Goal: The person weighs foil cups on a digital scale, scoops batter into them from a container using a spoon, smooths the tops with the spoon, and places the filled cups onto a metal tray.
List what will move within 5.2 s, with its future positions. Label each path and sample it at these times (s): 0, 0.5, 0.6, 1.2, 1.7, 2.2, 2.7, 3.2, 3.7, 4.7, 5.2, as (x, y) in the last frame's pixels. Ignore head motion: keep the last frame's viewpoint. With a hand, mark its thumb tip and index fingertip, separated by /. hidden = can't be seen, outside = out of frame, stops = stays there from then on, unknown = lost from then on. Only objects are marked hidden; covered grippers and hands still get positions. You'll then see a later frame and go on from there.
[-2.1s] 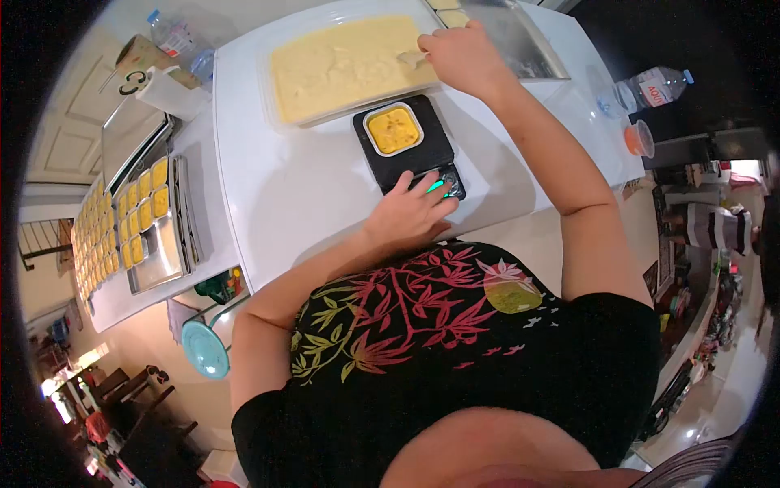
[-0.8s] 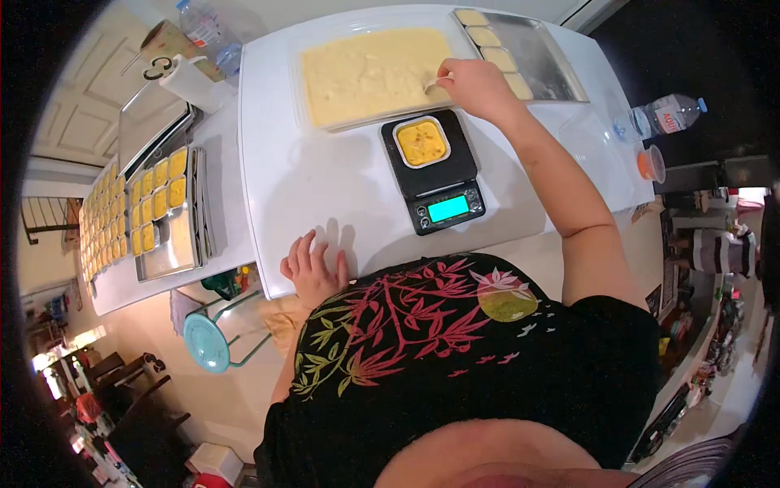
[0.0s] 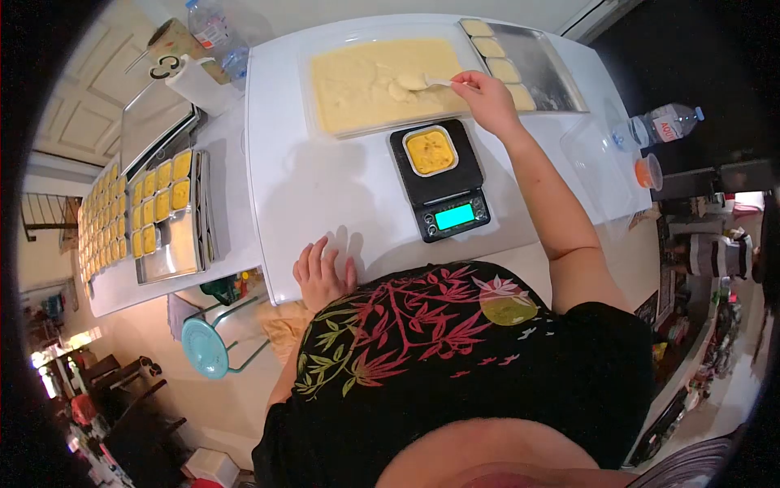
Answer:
white plastic spoon: (429, 82) (438, 71) (438, 71) (451, 127) (449, 158) (464, 150) (447, 79) (433, 80) (447, 68) (466, 95) (456, 147)
right hand: (452, 86)/(454, 83) (461, 79)/(462, 77) (462, 79)/(463, 76) (477, 141)/(480, 132) (480, 170)/(477, 167) (484, 160)/(482, 157) (456, 84)/(460, 77) (453, 82)/(455, 80) (469, 77)/(469, 76) (490, 100)/(489, 96) (486, 164)/(482, 159)

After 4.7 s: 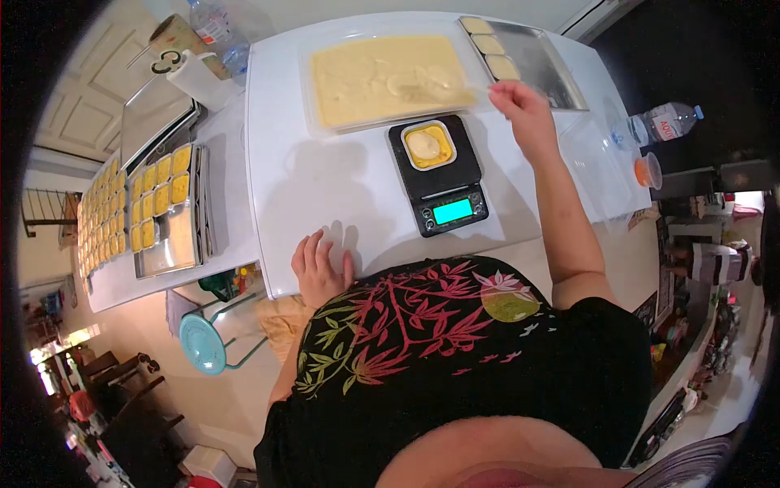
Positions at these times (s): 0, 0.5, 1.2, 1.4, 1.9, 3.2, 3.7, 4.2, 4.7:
white plastic spoon: (464, 90) (454, 141) (459, 138) (459, 138) (455, 145) (462, 138) (463, 135) (443, 85) (451, 84)
left hand: (344, 254)/(329, 240) (345, 254)/(330, 241) (344, 252)/(329, 240) (344, 252)/(328, 239) (344, 252)/(328, 239) (345, 252)/(328, 239) (343, 252)/(328, 240) (344, 253)/(326, 239) (358, 233)/(336, 207)
right hand: (488, 95)/(487, 91) (484, 158)/(480, 153) (482, 149)/(482, 146) (481, 147)/(481, 144) (473, 149)/(474, 147) (484, 145)/(483, 143) (488, 140)/(484, 140) (468, 94)/(464, 92) (474, 94)/(471, 92)

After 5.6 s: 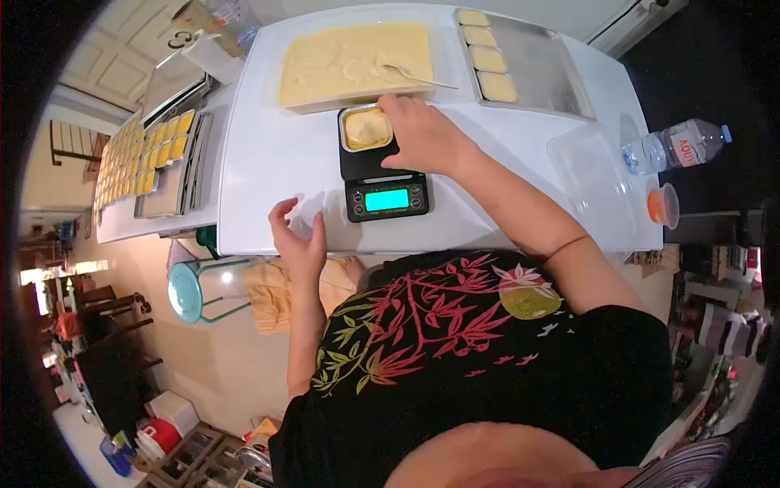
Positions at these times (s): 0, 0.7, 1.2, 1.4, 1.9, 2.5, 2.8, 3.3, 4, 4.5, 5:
white plastic spoon: (414, 78) (414, 78) (414, 78) (414, 78) (417, 78) (408, 58) (421, 61) (523, 172) (508, 186) (502, 187) (505, 178)
square foil cup with yellow filling: (366, 128) (392, 143) (413, 150) (473, 175) (482, 180) stops
left hand: (317, 215)/(291, 200) (327, 202)/(303, 189) (398, 188)/(365, 145) (450, 213)/(431, 156) (386, 201)/(372, 177) (301, 187)/(283, 173) stops
right hand: (387, 161)/(383, 111) (409, 167)/(410, 111) (425, 171)/(415, 114) (481, 198)/(479, 142) (433, 88)/(445, 65) (450, 64)/(435, 58) (446, 66)/(443, 64) (545, 175)/(546, 172) (526, 189)/(527, 185) (525, 188)/(524, 184) (525, 180)/(524, 176)

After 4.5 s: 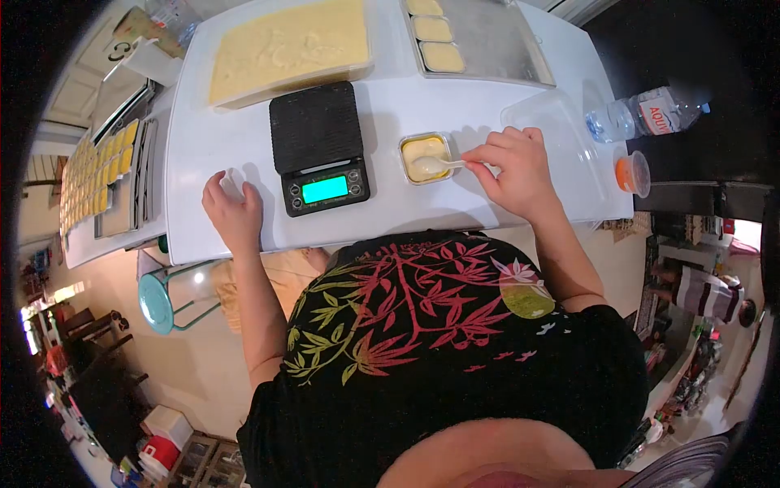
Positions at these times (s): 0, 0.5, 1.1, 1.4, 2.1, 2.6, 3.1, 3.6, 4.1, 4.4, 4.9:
white plastic spoon: (448, 165) (452, 154) (466, 159) (455, 152) (446, 146) (457, 154) (465, 174) stops
square foil cup with yellow filling: (425, 159) (425, 159) (425, 159) (425, 159) (425, 159) (429, 160) (439, 179) stops
left hand: (243, 185)/(222, 172) (244, 185)/(222, 172) (244, 184)/(222, 171) (243, 185)/(222, 172) (240, 187)/(216, 174) (413, 186)/(432, 122) (407, 203)/(436, 119) (432, 211)/(429, 125) (433, 206)/(417, 128) (435, 206)/(412, 129) (426, 210)/(425, 126)
right hand: (473, 164)/(471, 159) (473, 155)/(472, 151) (486, 158)/(488, 155) (471, 153)/(472, 149) (466, 146)/(469, 147) (479, 156)/(485, 156) (485, 175)/(487, 173) stops

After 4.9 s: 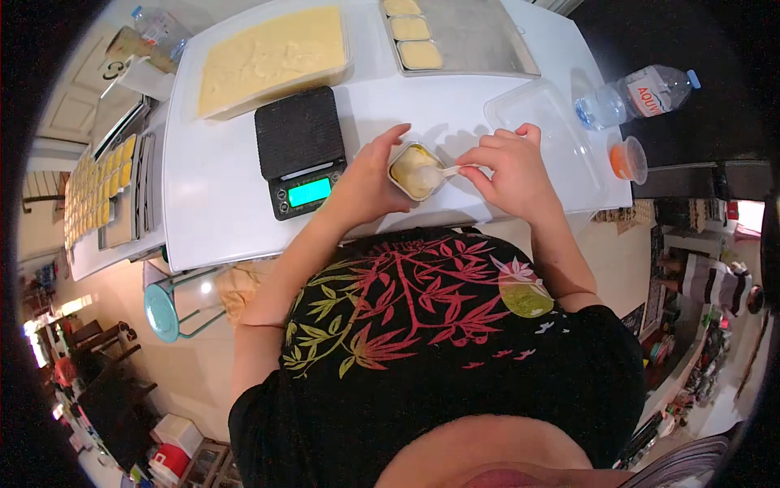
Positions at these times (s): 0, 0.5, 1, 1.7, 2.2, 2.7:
white plastic spoon: (445, 172) (440, 169) (439, 166) (440, 162) (459, 158) (451, 170)
left hand: (408, 207)/(401, 123) (403, 195)/(421, 115) (402, 200)/(416, 113) (405, 202)/(409, 111) (405, 203)/(410, 118) (397, 207)/(402, 123)
right hand: (465, 170)/(464, 165) (458, 170)/(457, 164) (458, 165)/(458, 160) (456, 161)/(457, 157) (477, 156)/(479, 154) (470, 166)/(471, 163)

